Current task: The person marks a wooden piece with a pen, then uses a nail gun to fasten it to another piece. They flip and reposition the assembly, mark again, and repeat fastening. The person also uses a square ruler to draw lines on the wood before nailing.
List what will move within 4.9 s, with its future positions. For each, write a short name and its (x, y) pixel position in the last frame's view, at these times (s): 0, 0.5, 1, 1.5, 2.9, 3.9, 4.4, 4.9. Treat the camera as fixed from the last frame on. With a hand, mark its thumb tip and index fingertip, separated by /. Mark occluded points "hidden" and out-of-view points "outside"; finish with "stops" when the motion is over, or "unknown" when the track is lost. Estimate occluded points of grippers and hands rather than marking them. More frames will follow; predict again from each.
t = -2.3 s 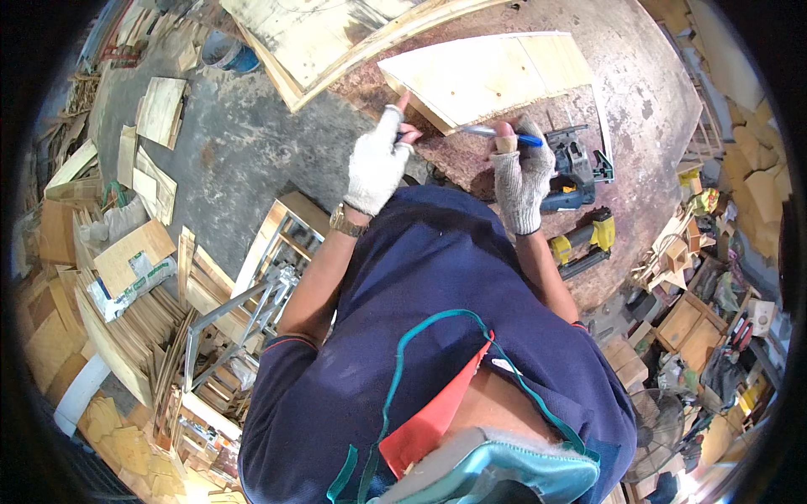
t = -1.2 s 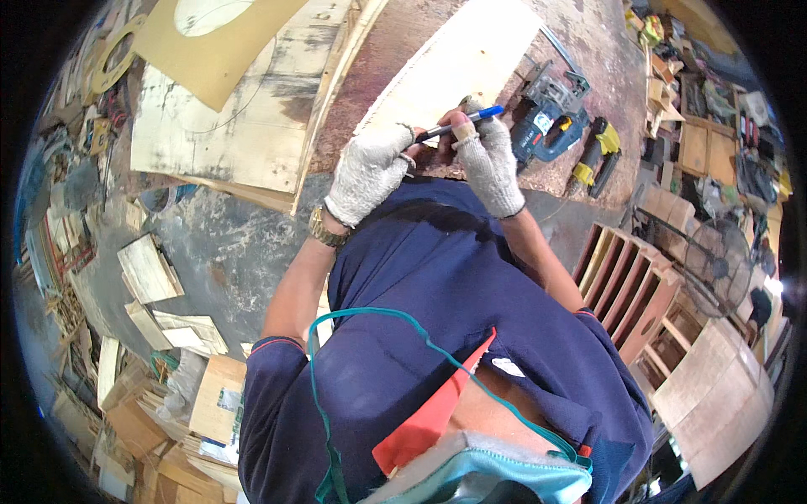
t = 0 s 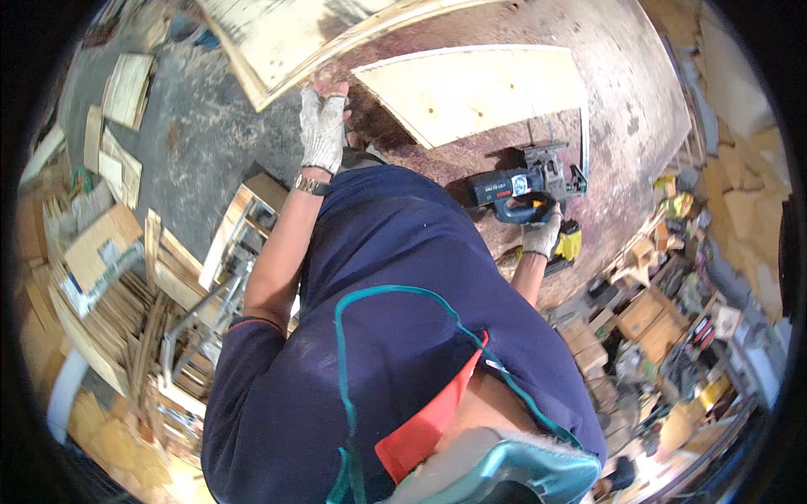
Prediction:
blue electric jigsaw: (523, 186) (528, 188) (533, 219) (504, 222) (508, 273) (529, 269) (535, 192) (533, 187)
curved plywood box assembly: (473, 91) (473, 91) (496, 87) (448, 90) (426, 156) (431, 150) (405, 101) (424, 106)
left hand: (340, 86)/(330, 86) (426, 82)/(428, 57) (501, 142)/(516, 142) (527, 118)/(508, 100) (480, 159)/(452, 130) (484, 154)/(452, 128) (449, 77)/(409, 50) (469, 79)/(458, 50)
right hand: (559, 204)/(548, 194) (544, 202)/(548, 197) (540, 271)/(545, 246) (512, 269)/(519, 245) (487, 311)/(502, 286) (508, 307)/(515, 285) (542, 200)/(538, 188) (505, 201)/(509, 207)

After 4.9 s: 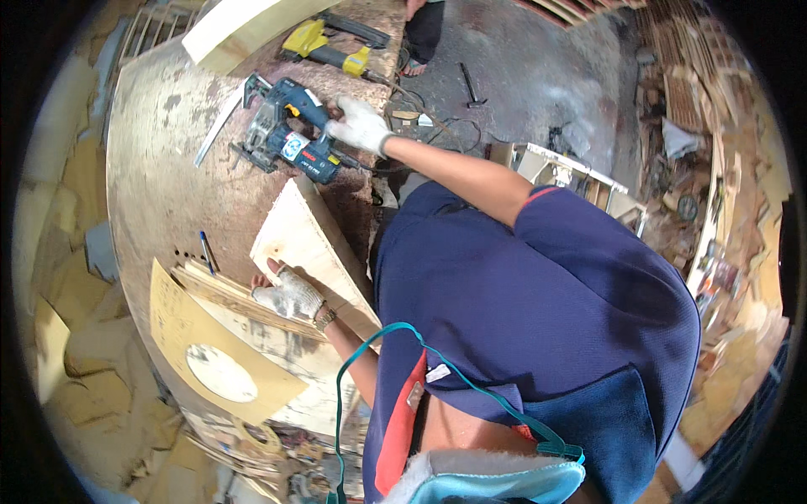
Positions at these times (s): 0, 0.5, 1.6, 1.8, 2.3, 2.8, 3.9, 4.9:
blue electric jigsaw: (290, 129) (294, 130) (294, 130) (294, 130) (294, 130) (294, 130) (309, 107) (364, 124)
curved plywood box assembly: (313, 252) (320, 245) (307, 261) (307, 261) (307, 261) (307, 261) (329, 251) (336, 250)
left hand: (267, 257)/(260, 272) (301, 218)/(267, 231) (371, 135)/(356, 127) (374, 133)/(357, 125) (389, 129)/(375, 117) (395, 166)/(374, 160) (277, 221)/(283, 238) (283, 216)/(295, 238)
right hand: (326, 128)/(331, 111) (455, 145)/(455, 144) (379, 85)/(378, 83) (381, 93)/(380, 91) (404, 84)/(402, 79) (350, 77)/(353, 80) (339, 97)/(329, 92) (414, 113)/(383, 106)

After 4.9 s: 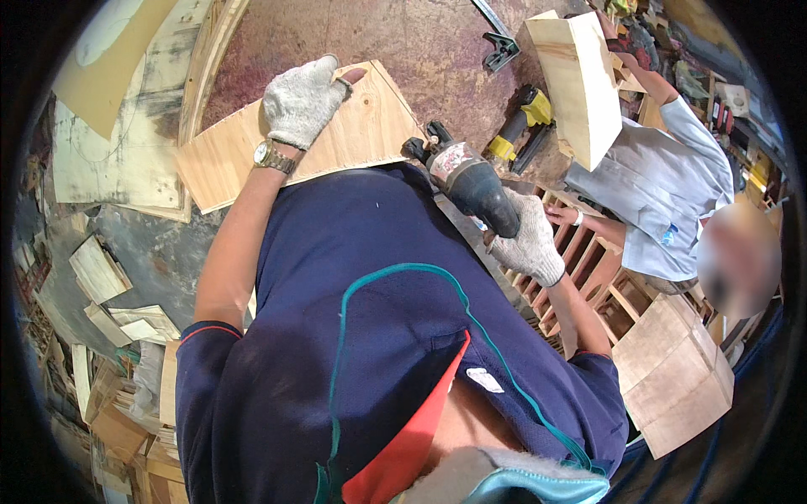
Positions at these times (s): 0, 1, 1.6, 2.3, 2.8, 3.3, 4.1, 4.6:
blue electric jigsaw: (467, 180) (466, 173) (462, 168) (455, 159) (453, 154) (451, 149) (446, 141) (444, 137)
left hand: (364, 75)/(325, 85) (363, 78)/(325, 86) (365, 79)/(325, 88) (364, 80)/(325, 90) (365, 79)/(327, 89) (365, 79)/(327, 90) (349, 73)/(331, 79) (346, 76)/(334, 76)
right hand: (485, 238)/(485, 202) (471, 216)/(479, 193) (482, 213)/(474, 191) (469, 203)/(472, 179) (466, 197)/(469, 175) (462, 192)/(466, 174) (460, 187)/(465, 168) (458, 182)/(463, 161)

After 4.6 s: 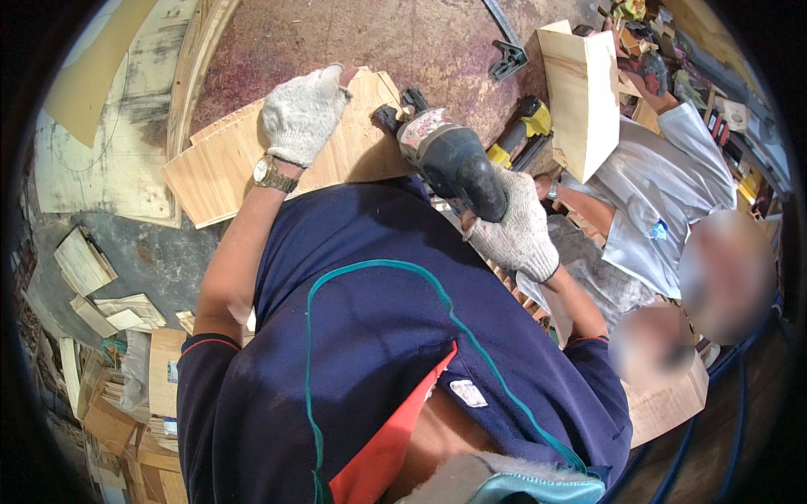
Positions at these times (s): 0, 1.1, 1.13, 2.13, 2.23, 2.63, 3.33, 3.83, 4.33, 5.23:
blue electric jigsaw: (449, 157) (441, 136) (440, 136) (432, 114) (433, 113) (429, 106) (428, 92) (561, 162) (483, 153) (460, 114)
curved plywood box assembly: (295, 144) (291, 151) (291, 150) (292, 146) (292, 145) (292, 145) (296, 148) (307, 132) (306, 133) (314, 126)
thin plywood offcut strip: hidden hidden hidden hidden hidden hidden hidden (364, 57) (390, 57) outside
left hand: (348, 81)/(336, 79) (347, 84)/(330, 97) (347, 84)/(330, 97) (346, 78)/(333, 92) (347, 78)/(333, 92) (347, 75)/(333, 92) (346, 72)/(334, 87) (339, 71)/(316, 73) (365, 44)/(339, 52) (307, 135)/(250, 151)
right hand: (461, 208)/(466, 185) (454, 200)/(456, 169) (454, 200)/(456, 169) (448, 183)/(452, 146) (447, 184)/(450, 147) (446, 178)/(448, 141) (447, 151)/(443, 120) (533, 137)/(525, 115) (491, 137)/(475, 121) (480, 100)/(493, 102)

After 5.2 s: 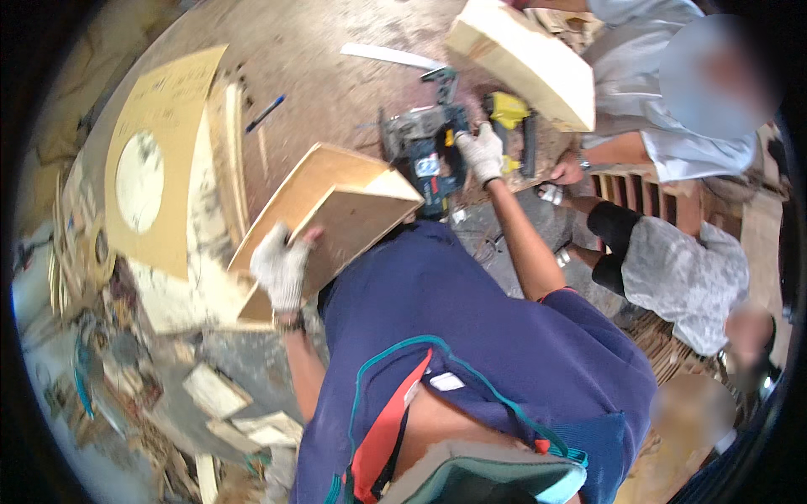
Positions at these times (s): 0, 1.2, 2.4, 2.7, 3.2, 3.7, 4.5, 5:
curved plywood box assembly: (328, 220) (227, 287) (371, 227) (371, 227) (371, 227) (371, 227) (371, 227) (330, 169)
larger curved plywood box assembly: (523, 63) (439, 66) (229, 223) (271, 184) (301, 162) (303, 154) (271, 194) (260, 241)
left hand: (319, 227)/(286, 252) (207, 307)/(214, 325) (230, 274)/(220, 293) (247, 245)/(248, 266) (307, 215)/(298, 196) (200, 224)/(192, 219) (157, 247)/(164, 234) (154, 315)/(160, 295)
right hand: (461, 130)/(475, 125) (518, 86)/(507, 78) (384, 155)/(382, 142) (406, 148)/(404, 122) (411, 123)/(412, 107) (408, 96)/(399, 93) (414, 162)/(422, 181) (373, 185)/(373, 186)

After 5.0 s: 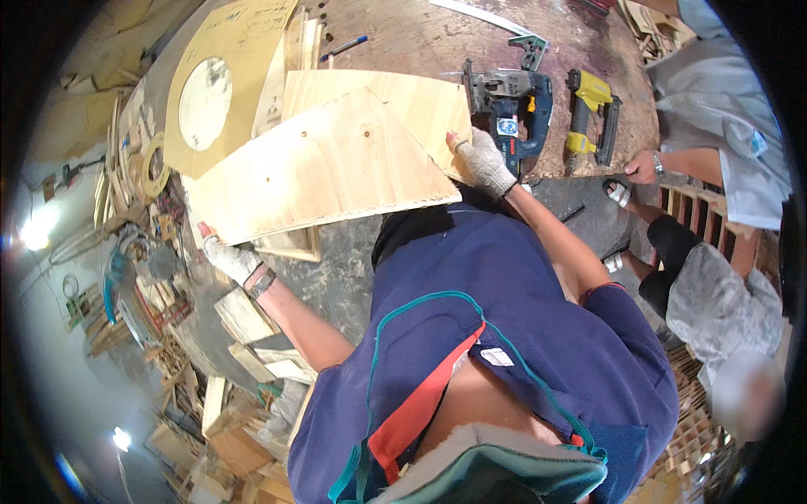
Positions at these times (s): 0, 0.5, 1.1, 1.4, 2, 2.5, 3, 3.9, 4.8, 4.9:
curved plywood box assembly: (406, 107) (378, 130) (378, 139) (377, 143) (367, 193) (387, 152) (375, 164) (365, 183) (363, 190) (366, 183)
larger curved plywood box assembly: (322, 170) (324, 269) (338, 177) (538, 100) (625, 128) (597, 120) (559, 119) (412, 105) (399, 80) (399, 75)
left hand: (198, 226)/(208, 208) (210, 358)/(214, 335) (177, 233)/(195, 205) (370, 99)/(348, 66) (395, 202)/(391, 198) (347, 102)/(370, 112) (355, 167)/(367, 157) (305, 139)/(293, 118) (305, 113)/(300, 111) (306, 101)/(299, 104)
right hand: (447, 135)/(447, 137) (453, 141)/(466, 111) (488, 168)/(475, 143) (682, 206)/(666, 157) (699, 273)/(690, 231) (686, 258)/(681, 220) (698, 234)/(686, 192) (559, 86)/(529, 97) (499, 99)/(509, 82) (501, 99)/(510, 84)

